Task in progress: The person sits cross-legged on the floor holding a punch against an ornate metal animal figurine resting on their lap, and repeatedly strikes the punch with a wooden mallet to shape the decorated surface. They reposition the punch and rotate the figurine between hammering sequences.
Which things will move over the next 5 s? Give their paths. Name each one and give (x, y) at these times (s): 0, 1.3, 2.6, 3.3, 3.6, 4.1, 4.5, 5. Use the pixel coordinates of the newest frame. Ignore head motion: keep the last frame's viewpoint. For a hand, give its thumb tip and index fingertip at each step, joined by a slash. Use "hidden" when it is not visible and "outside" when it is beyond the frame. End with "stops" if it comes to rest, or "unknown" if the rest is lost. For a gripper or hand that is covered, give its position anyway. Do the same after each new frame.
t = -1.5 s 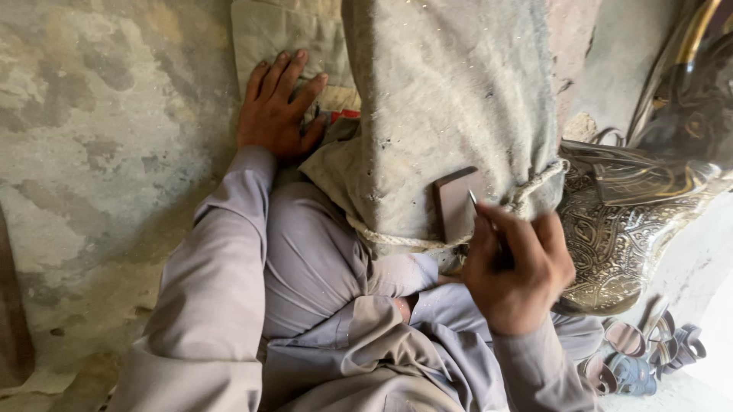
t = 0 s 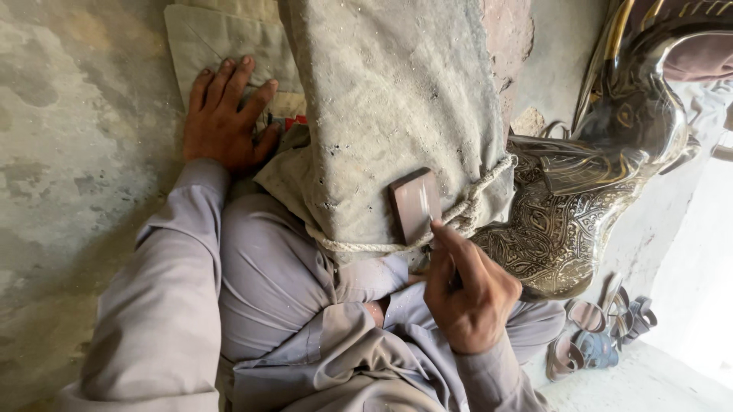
slim metal punch: (438, 229) (438, 205) (438, 202) (436, 198) (472, 335) (557, 380) (522, 362) (496, 347)
small brown sharpening stone: (416, 206) (416, 206) (416, 206) (416, 206) (416, 206) (416, 206) (377, 186) (384, 199)
left hand: (286, 118)/(284, 68) (290, 114)/(283, 64) (288, 114)/(283, 61) (290, 113)/(287, 59) (298, 116)/(294, 62) (423, 208)/(432, 161) (371, 173)/(373, 136) (387, 223)/(399, 162)
right hand: (443, 239)/(438, 224) (443, 224)/(438, 214) (442, 225)/(437, 215) (443, 213)/(437, 198) (457, 325)/(464, 306) (555, 383)/(565, 367) (521, 356)/(516, 351) (506, 341)/(500, 333)

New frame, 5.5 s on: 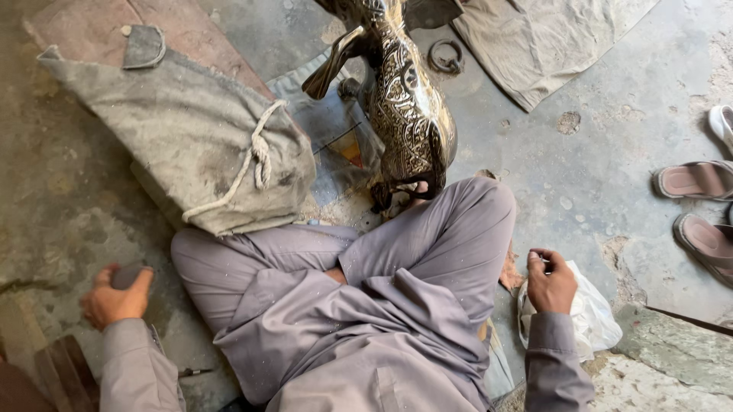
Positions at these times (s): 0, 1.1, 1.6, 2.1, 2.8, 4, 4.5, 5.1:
engraved metal elephant figurine: (407, 97) (407, 97) (407, 101) (363, 144) (375, 169) (366, 159) (388, 171) (376, 187)
slim metal punch: (543, 261) hidden hidden (498, 108) hidden hidden hidden (381, 379)
small brown sharpening stone: (127, 276) hidden (201, 284) (201, 284) (201, 284) (201, 284) hidden hidden
left hand: (153, 259)/(113, 253) (281, 305)/(269, 286) (412, 187)/(381, 153) (349, 240)/(343, 222) (328, 252)/(327, 243) (316, 259)/(304, 238) (342, 279)/(331, 259) (365, 391)/(363, 347)

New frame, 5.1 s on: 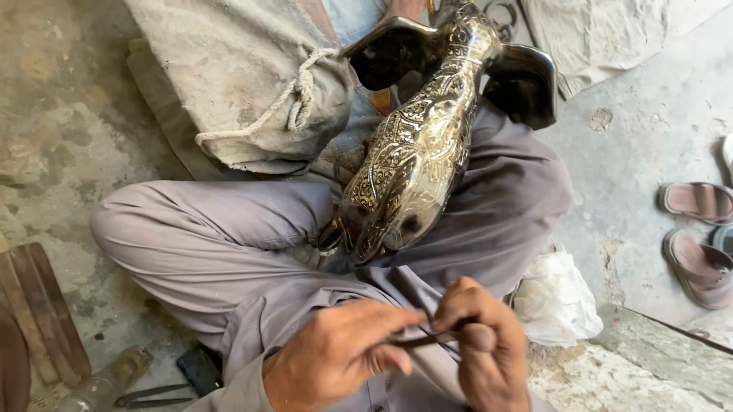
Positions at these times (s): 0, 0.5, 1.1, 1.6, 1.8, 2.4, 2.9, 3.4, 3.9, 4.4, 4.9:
slim metal punch: (421, 339) (301, 274) (267, 252) (339, 180) (378, 167) (418, 170) (411, 178) (416, 174) (421, 179) (425, 177) (415, 177)
flat wooden mallet stick: hidden hidden hidden (650, 220) (654, 224) (609, 145) (547, 126) (544, 148) (540, 163) (537, 171) (579, 145)
left hand: (401, 348)/(404, 303) (310, 288)/(297, 267) (283, 254)/(279, 243) (372, 207)/(350, 172) (405, 192)/(382, 160) (429, 185)/(421, 150) (429, 192)/(412, 163) (430, 192)/(421, 159) (432, 194)/(422, 162) (432, 193)/(429, 150) (429, 200)/(421, 157)
right hand: (486, 327)/(446, 316) (557, 182)/(544, 186) (509, 175)/(510, 172) (591, 247)/(634, 236) (603, 236)/(636, 219) (566, 213)/(626, 152) (614, 177)/(634, 118) (597, 179)/(617, 129) (602, 194)/(620, 138) (604, 207)/(617, 157) (631, 195)/(646, 147)

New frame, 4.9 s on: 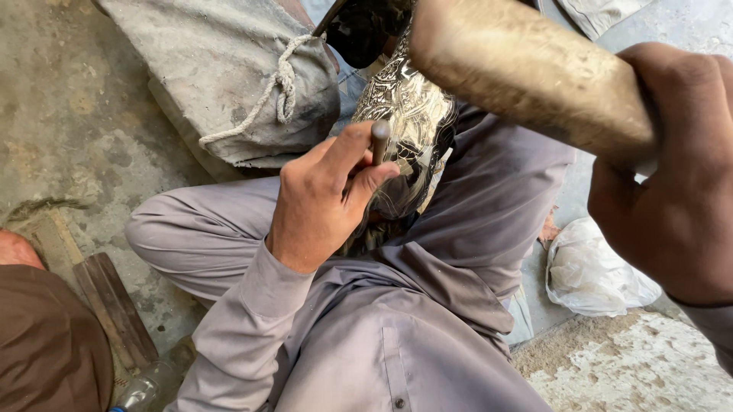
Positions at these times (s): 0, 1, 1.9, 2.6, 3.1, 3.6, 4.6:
slim metal punch: (379, 145) (383, 157) (387, 150) hidden hidden (351, 181) (373, 175)
flat wooden mallet stick: (550, 82) (542, 103) (577, 98) (472, 165) (474, 160) (445, 131) (499, 114)
left hand: (399, 168)/(380, 125) (395, 176)/(384, 135) (402, 171)/(390, 128) (373, 189)/(359, 171) (364, 185)/(341, 158) (373, 187)/(351, 171) (385, 192)/(374, 155)
right hand: (621, 130)/(619, 69) (589, 168)/(589, 104) (620, 155)/(604, 95) (561, 178)/(556, 115) (570, 172)/(540, 108) (547, 131)/(502, 74) (553, 168)/(549, 107)

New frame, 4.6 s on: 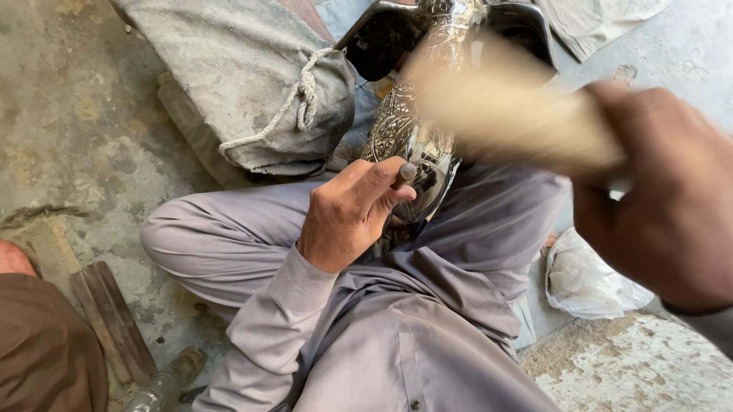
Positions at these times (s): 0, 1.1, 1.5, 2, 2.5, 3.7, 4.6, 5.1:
slim metal punch: (403, 177) (405, 175) (395, 171) (371, 160) (379, 162) (384, 161) (367, 166) (391, 183)
flat wooden mallet stick: (527, 120) (550, 135) (579, 118) (537, 135) (518, 56) (487, 65) (528, 109) (572, 76)
left hand: (414, 193)/(405, 159) (400, 188)/(403, 154) (398, 185)/(399, 154) (400, 180)/(377, 165) (403, 183)/(377, 158) (403, 182)/(379, 155) (393, 188)/(370, 170) (400, 205)/(392, 165)
right hand: (576, 170)/(575, 114) (602, 165)/(594, 136) (576, 181)/(596, 125) (609, 159)/(596, 122) (557, 116)/(550, 61) (550, 118)/(545, 80) (572, 115)/(562, 81) (567, 158)/(568, 116)

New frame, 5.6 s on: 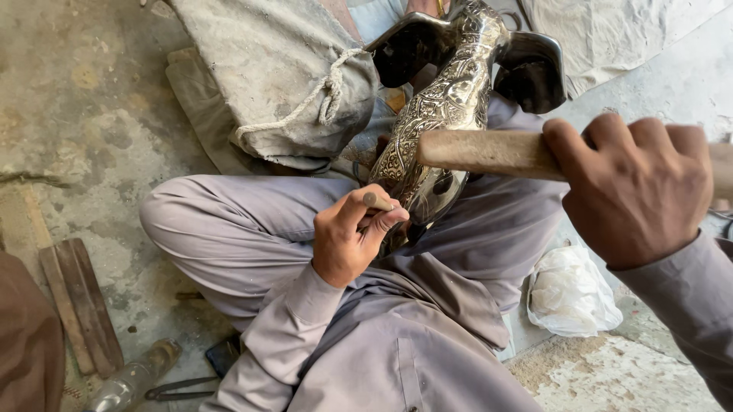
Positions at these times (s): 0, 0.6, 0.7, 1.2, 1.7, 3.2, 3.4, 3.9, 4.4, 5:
flat wooden mallet stick: (544, 157) (524, 175) (516, 177) (527, 174) (534, 181) (533, 198) (542, 205) (539, 205) (532, 213) (514, 227)
left hand: (403, 210)/(388, 199) (409, 213)/(392, 199) (409, 212)/(392, 199) (408, 214)/(395, 200) (410, 217)/(397, 198) (401, 219)/(393, 196) (399, 217)/(393, 202) (400, 219)/(394, 201) (395, 223)/(391, 207) (391, 221)/(388, 203)
right hand: (578, 145)/(567, 131) (558, 168)/(551, 150) (555, 174)/(555, 150) (546, 170)/(546, 151) (565, 176)/(557, 151) (558, 182)/(540, 164) (556, 182)/(539, 158) (559, 190)/(537, 170) (540, 196)/(530, 175) (534, 206)/(527, 179)

